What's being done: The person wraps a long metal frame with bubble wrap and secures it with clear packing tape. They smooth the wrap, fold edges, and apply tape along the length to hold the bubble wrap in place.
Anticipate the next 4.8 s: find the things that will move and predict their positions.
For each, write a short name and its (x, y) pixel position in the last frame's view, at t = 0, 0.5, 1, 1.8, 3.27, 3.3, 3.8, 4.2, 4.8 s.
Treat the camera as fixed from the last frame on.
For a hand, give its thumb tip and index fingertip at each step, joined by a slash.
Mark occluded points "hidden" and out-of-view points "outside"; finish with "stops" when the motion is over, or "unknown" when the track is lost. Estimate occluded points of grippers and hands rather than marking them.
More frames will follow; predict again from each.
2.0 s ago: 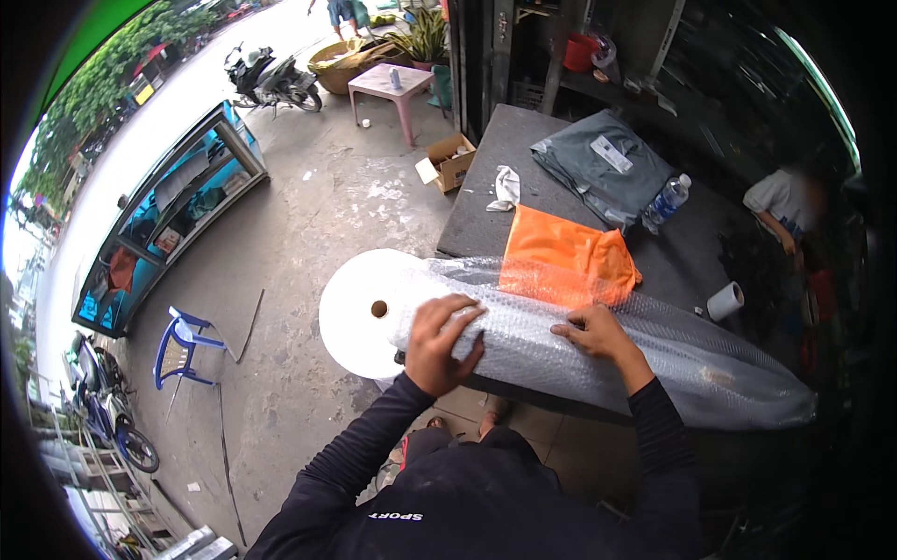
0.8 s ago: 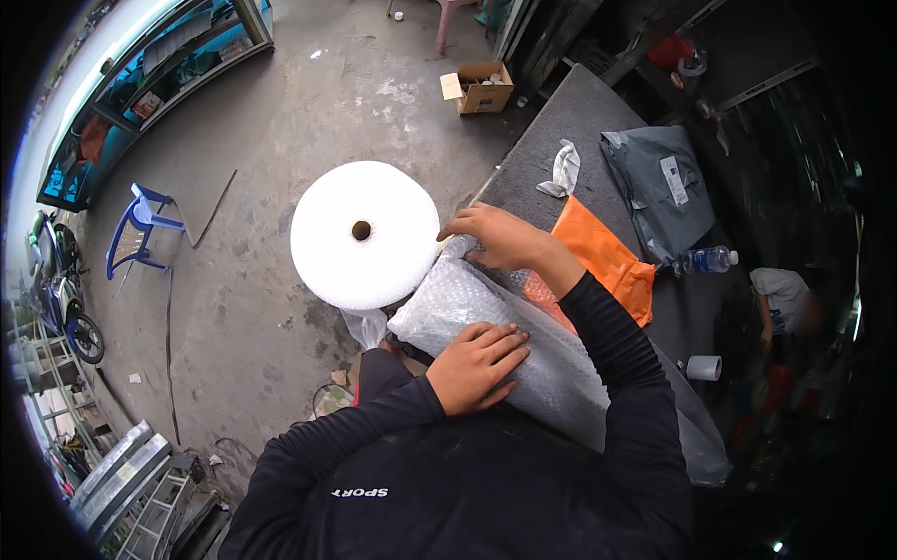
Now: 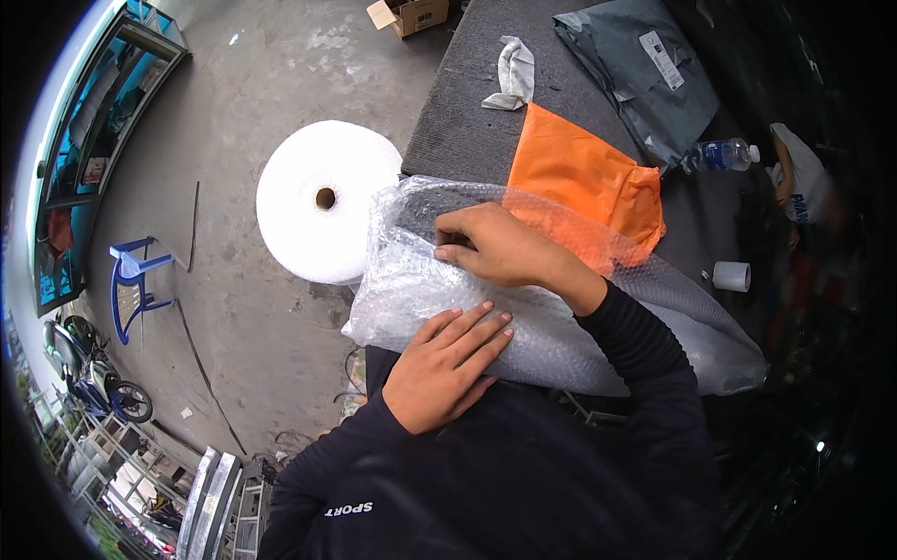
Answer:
long metal frame bundle in bubble wrap: (549, 329) (556, 325) (548, 336) (592, 360) (617, 366) (612, 366) (575, 389) (616, 389) (584, 315)
left hand: (487, 378)/(508, 334) (433, 310)/(433, 280) (393, 247)/(369, 236) (350, 199)/(348, 189) (412, 354)/(398, 336) (405, 360)/(392, 344) (355, 398)/(352, 396) (387, 394)/(390, 381) (437, 405)/(441, 389)
right hand: (435, 253)/(442, 244) (415, 195)/(397, 185) (415, 214)/(423, 203) (465, 359)/(472, 316) (422, 389)/(436, 384) (420, 397)/(433, 389) (432, 428)/(443, 416) (483, 406)/(502, 394) (537, 368)/(536, 357)

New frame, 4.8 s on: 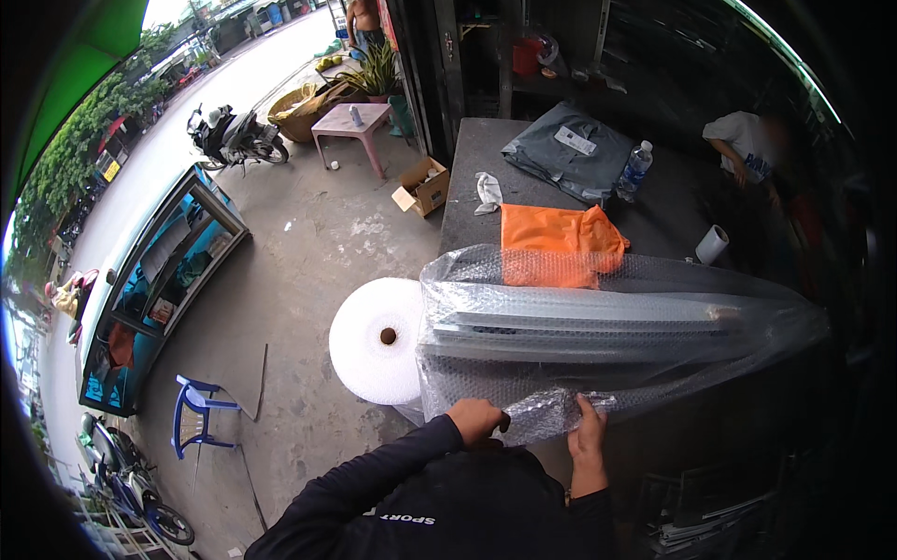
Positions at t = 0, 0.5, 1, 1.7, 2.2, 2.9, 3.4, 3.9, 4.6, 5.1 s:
long metal frame bundle in bubble wrap: (596, 325) (607, 317) (600, 329) (595, 307) (601, 310) (599, 311) (596, 305) (597, 316) (617, 321) (599, 309)
left hand: (499, 439)/(501, 426) (515, 355)/(527, 288) (500, 354)/(519, 292) (506, 302)/(521, 283) (505, 301)/(520, 280) (508, 300)/(520, 283) (511, 301)/(522, 283) (503, 293)/(516, 273) (505, 286)/(564, 260) (512, 348)/(560, 324)
right hand: (584, 395)/(582, 392) (593, 378)/(580, 371) (569, 383)/(565, 376) (517, 371)/(545, 351) (555, 347)/(563, 349) (520, 343)/(532, 351) (522, 364)/(532, 352) (557, 389)/(558, 393) (602, 387)/(607, 384) (606, 367)/(611, 351)

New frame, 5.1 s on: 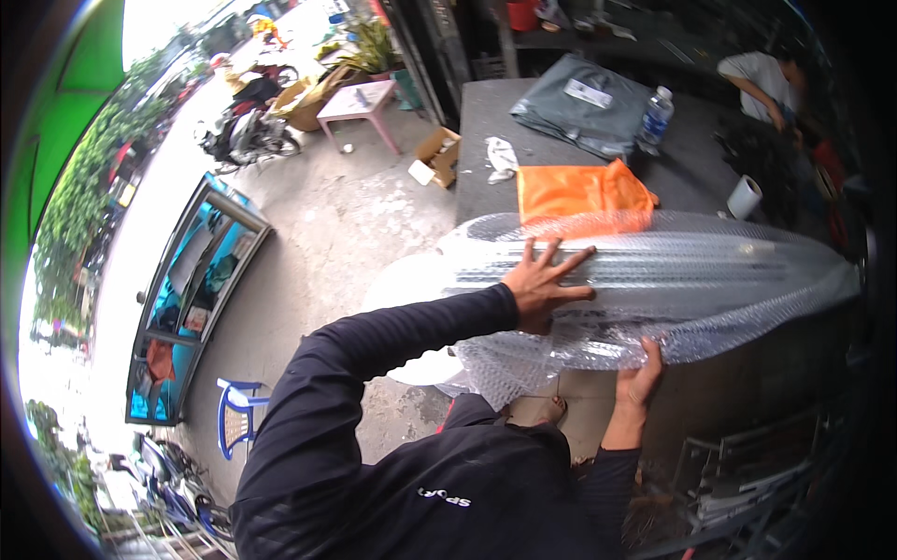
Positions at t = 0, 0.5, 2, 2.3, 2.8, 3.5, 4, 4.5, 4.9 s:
long metal frame bundle in bubble wrap: (631, 277) (658, 263) (625, 283) (618, 284) (627, 285) (611, 275) (602, 284) (667, 283) (663, 289)
left hand: (540, 325)/(589, 296) (555, 271)/(605, 244) (527, 404)/(534, 349) (490, 366)/(498, 349) (458, 274)/(450, 284) (503, 301)/(492, 277) (520, 301)/(516, 271) (491, 301)/(477, 252) (481, 341)/(483, 259)
right hand: (641, 340)/(646, 323) (650, 317)/(660, 296) (666, 285)/(660, 290) (666, 258)/(659, 265) (601, 271)/(602, 246) (569, 266)/(589, 263) (482, 249)/(476, 236) (499, 269)/(496, 264) (760, 178)/(764, 198)

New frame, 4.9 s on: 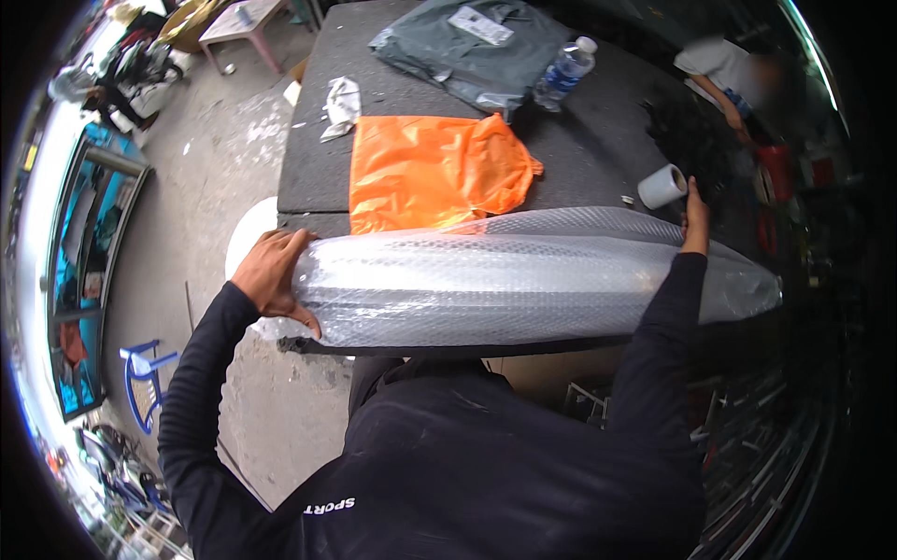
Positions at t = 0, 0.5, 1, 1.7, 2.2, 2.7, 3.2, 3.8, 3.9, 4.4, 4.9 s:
long metal frame bundle in bubble wrap: (530, 283) (463, 293) (358, 304) (313, 315) (255, 303) (259, 300) (218, 280) (261, 298) (247, 301) (242, 304) (250, 301)
roll of clear packing tape: (662, 186) (696, 206) (468, 382) (148, 392) (70, 414) (73, 360) (184, 286) (172, 332) (171, 339) (226, 295) (264, 268)
left hand: (310, 335)/(310, 237) (317, 326)/(330, 245) (242, 348)/(248, 268) (216, 332)/(231, 263) (186, 318)/(200, 251) (187, 328)/(204, 264) (185, 329)/(191, 252) (185, 324)/(202, 264) (184, 321)/(199, 261) (175, 316)/(201, 254) (179, 285)/(189, 266)
right hand: (688, 166)/(687, 185) (704, 226)/(691, 212) (472, 395)/(473, 365) (126, 369)/(134, 330) (54, 408)/(52, 384) (76, 407)/(63, 384) (170, 289)/(182, 246) (165, 319)/(179, 262) (162, 352)/(180, 319) (230, 303)/(259, 302) (219, 309)/(244, 295)

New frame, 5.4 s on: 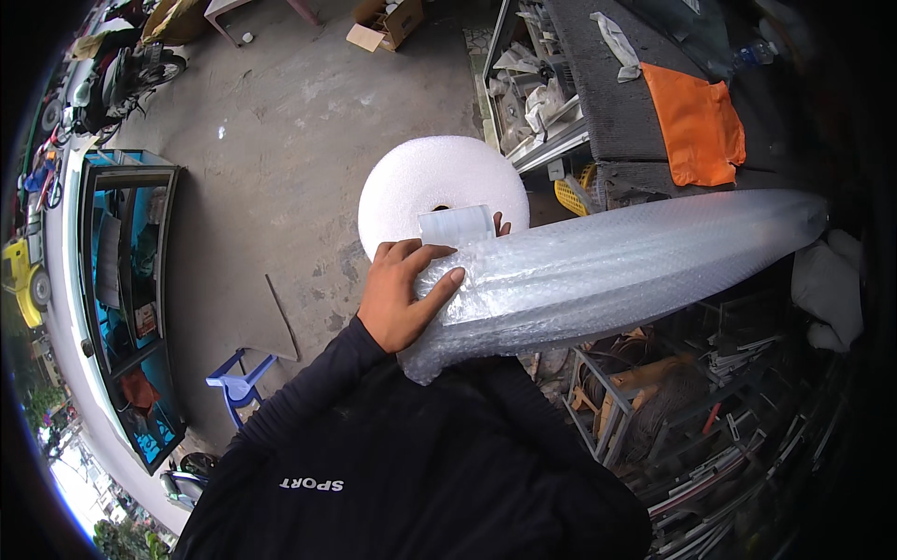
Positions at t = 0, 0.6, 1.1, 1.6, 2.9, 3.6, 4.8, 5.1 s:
long metal frame bundle in bubble wrap: (617, 273) (578, 280) (582, 288) (597, 311) (641, 304) (653, 353) (646, 288) (646, 301)
roll of clear packing tape: (457, 227) (482, 236) (495, 179) (464, 360) (496, 365) (500, 421) (413, 214) (458, 346)
left hand: (456, 277)/(443, 254) (483, 279)/(465, 255) (474, 281)/(466, 251) (417, 273)/(427, 242) (510, 320)/(513, 317) (502, 331)/(511, 322) (494, 268)/(513, 366) (497, 254)/(518, 354)
right hand: (436, 313)/(453, 293) (434, 233)/(459, 215) (457, 211)/(505, 158) (437, 367)/(508, 346) (439, 369)/(512, 362) (480, 425)/(537, 424) (374, 252)/(405, 260) (451, 342)/(455, 345)

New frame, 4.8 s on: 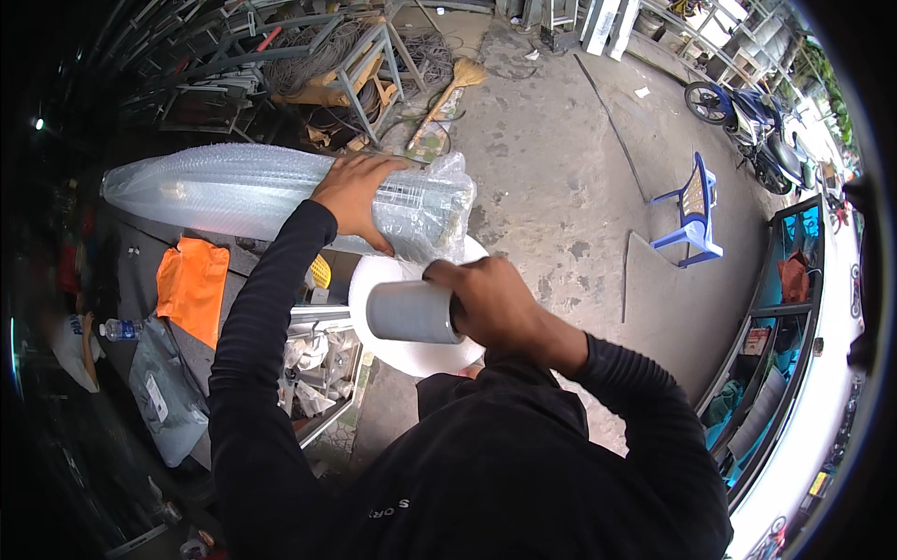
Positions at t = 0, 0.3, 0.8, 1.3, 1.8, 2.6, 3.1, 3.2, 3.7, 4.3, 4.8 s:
long metal frame bundle in bubble wrap: (273, 193) (276, 184) (288, 185) (287, 188) (266, 195) (271, 197) (273, 201) (278, 200) (290, 205) stops
roll of clear packing tape: (415, 311) (454, 189) (430, 308) (450, 173) (470, 313) (432, 320) (417, 186) (420, 196) (363, 306) (345, 283) (407, 173)
left hand: (385, 244)/(399, 163) (377, 254)/(393, 171) (400, 331)/(432, 277) (383, 267)/(387, 179) (393, 264)/(395, 181) (417, 351)/(429, 283) (350, 186)/(349, 184) (342, 187)/(337, 175) (357, 298)/(359, 298) (366, 353)/(374, 326) (420, 261)/(407, 283)
right hand: (458, 296)/(436, 280) (457, 195)/(456, 191) (444, 321)/(448, 292) (455, 170)/(451, 158) (494, 302)/(476, 279) (440, 332)/(440, 296) (413, 197)/(392, 167) (418, 274)/(401, 252) (390, 322)/(386, 298) (386, 278)/(296, 291) (437, 173)/(373, 168)

